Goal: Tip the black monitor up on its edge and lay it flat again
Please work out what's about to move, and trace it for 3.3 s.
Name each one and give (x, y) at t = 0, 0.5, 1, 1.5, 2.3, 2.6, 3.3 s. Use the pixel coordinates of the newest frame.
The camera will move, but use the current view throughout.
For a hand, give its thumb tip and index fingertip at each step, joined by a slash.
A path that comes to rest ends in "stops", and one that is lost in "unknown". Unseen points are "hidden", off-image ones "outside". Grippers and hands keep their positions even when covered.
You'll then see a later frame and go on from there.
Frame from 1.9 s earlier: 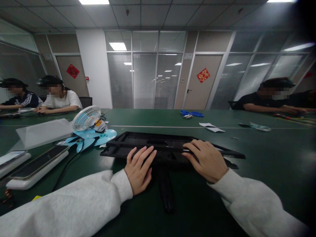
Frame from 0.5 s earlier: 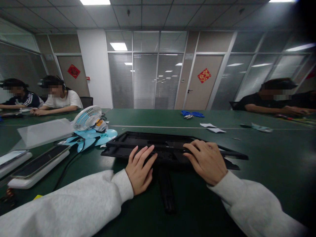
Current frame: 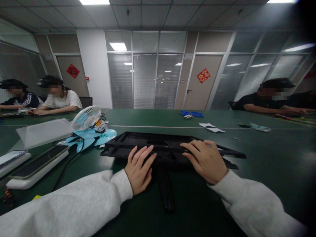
left hand: (150, 169)/(157, 154) (150, 169)/(158, 156) (151, 170)/(158, 157) (151, 170)/(158, 160) stops
right hand: (185, 152)/(182, 145) (183, 155)/(178, 149) (183, 156)/(177, 150) (182, 159)/(177, 152) (181, 160)/(177, 153) stops

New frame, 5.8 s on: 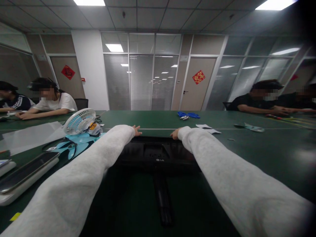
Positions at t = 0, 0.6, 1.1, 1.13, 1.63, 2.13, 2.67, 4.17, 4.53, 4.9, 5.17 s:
black monitor housing with stand neck: (158, 151) (158, 151) (158, 162) (158, 162) (158, 162) (165, 160) (217, 150) (225, 157) (225, 157) (225, 157) (230, 158)
black monitor bezel frame: (159, 153) (159, 153) (158, 161) (158, 161) (159, 161) (167, 155) (217, 144) (242, 144) (241, 146) (241, 148) (240, 149)
left hand: (140, 133)/(139, 130) (151, 140)/(151, 136) (157, 151)/(159, 146) (157, 158)/(160, 150) (145, 186)/(157, 168) (142, 193)/(151, 169) (142, 191)/(145, 174) stops

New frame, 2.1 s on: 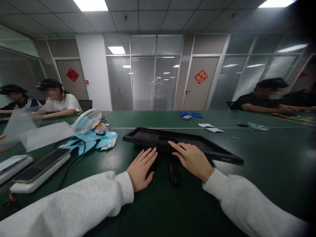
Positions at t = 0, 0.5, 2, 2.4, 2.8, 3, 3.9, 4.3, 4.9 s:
black monitor housing with stand neck: (170, 143) (212, 139) (217, 143) (217, 143) (217, 143) (221, 143) (211, 141) (196, 141) (166, 150)
black monitor bezel frame: (171, 142) (214, 136) (235, 136) (235, 138) (235, 139) (235, 141) (226, 140) (210, 139) (170, 143)
left hand: (152, 172)/(159, 154) (151, 172)/(153, 160) stops
right hand: (176, 153)/(170, 142) (208, 141)/(209, 134) (231, 139)/(252, 142) unknown

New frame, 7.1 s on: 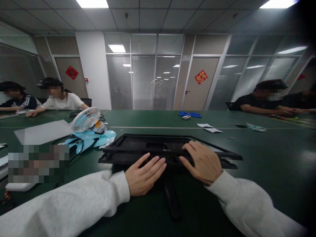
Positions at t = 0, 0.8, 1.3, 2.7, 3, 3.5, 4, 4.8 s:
black monitor bezel frame: (168, 145) (168, 147) (167, 146) (165, 146) (164, 148) (164, 147) (164, 148) (163, 151)
right hand: (180, 156)/(184, 151) (182, 156)/(186, 152) (182, 155)/(185, 152) (181, 157)/(177, 150) (179, 159)/(176, 152) (180, 156)/(177, 151) (181, 157)/(178, 150) (179, 163)/(177, 156)

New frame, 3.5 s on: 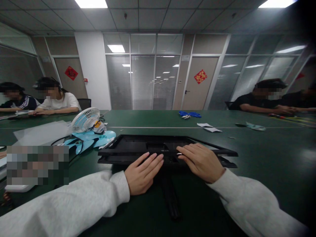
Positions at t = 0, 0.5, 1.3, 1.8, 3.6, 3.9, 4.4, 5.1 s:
black monitor housing with stand neck: (161, 151) (160, 151) (161, 150) (161, 150) (162, 147) (161, 147) (163, 146) (166, 145)
left hand: (152, 176)/(163, 162) (152, 176)/(163, 162) (152, 175)/(163, 161) (152, 176)/(163, 162) (137, 137)/(136, 133) (141, 130)/(140, 127) (160, 138)/(159, 134) (159, 167)/(164, 152)
right hand: (180, 156)/(177, 150) (181, 156)/(178, 149) (180, 162)/(177, 156) (177, 164)/(173, 155) (172, 132)/(172, 129) unknown

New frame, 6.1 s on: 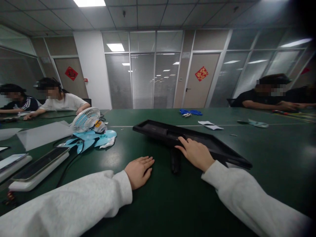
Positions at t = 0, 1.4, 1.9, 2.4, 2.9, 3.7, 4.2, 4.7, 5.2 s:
black monitor housing with stand neck: (180, 138) (224, 139) (224, 140) (224, 140) (228, 141) (204, 138) (168, 143) (163, 150) (163, 151)
black monitor bezel frame: (181, 137) (230, 135) (235, 134) (236, 136) (236, 138) (212, 137) (175, 138) (170, 144) (170, 145)
left hand: (152, 170)/(156, 160) (148, 171)/(152, 162) (148, 171)/(152, 162) (149, 171)/(153, 162) (150, 171)/(154, 162) (152, 172)/(157, 159) (153, 172)/(165, 158) (156, 181)/(169, 173) (156, 181)/(168, 172)
right hand: (178, 146)/(180, 139) (231, 136)/(242, 144) (240, 137)/(253, 145) unknown

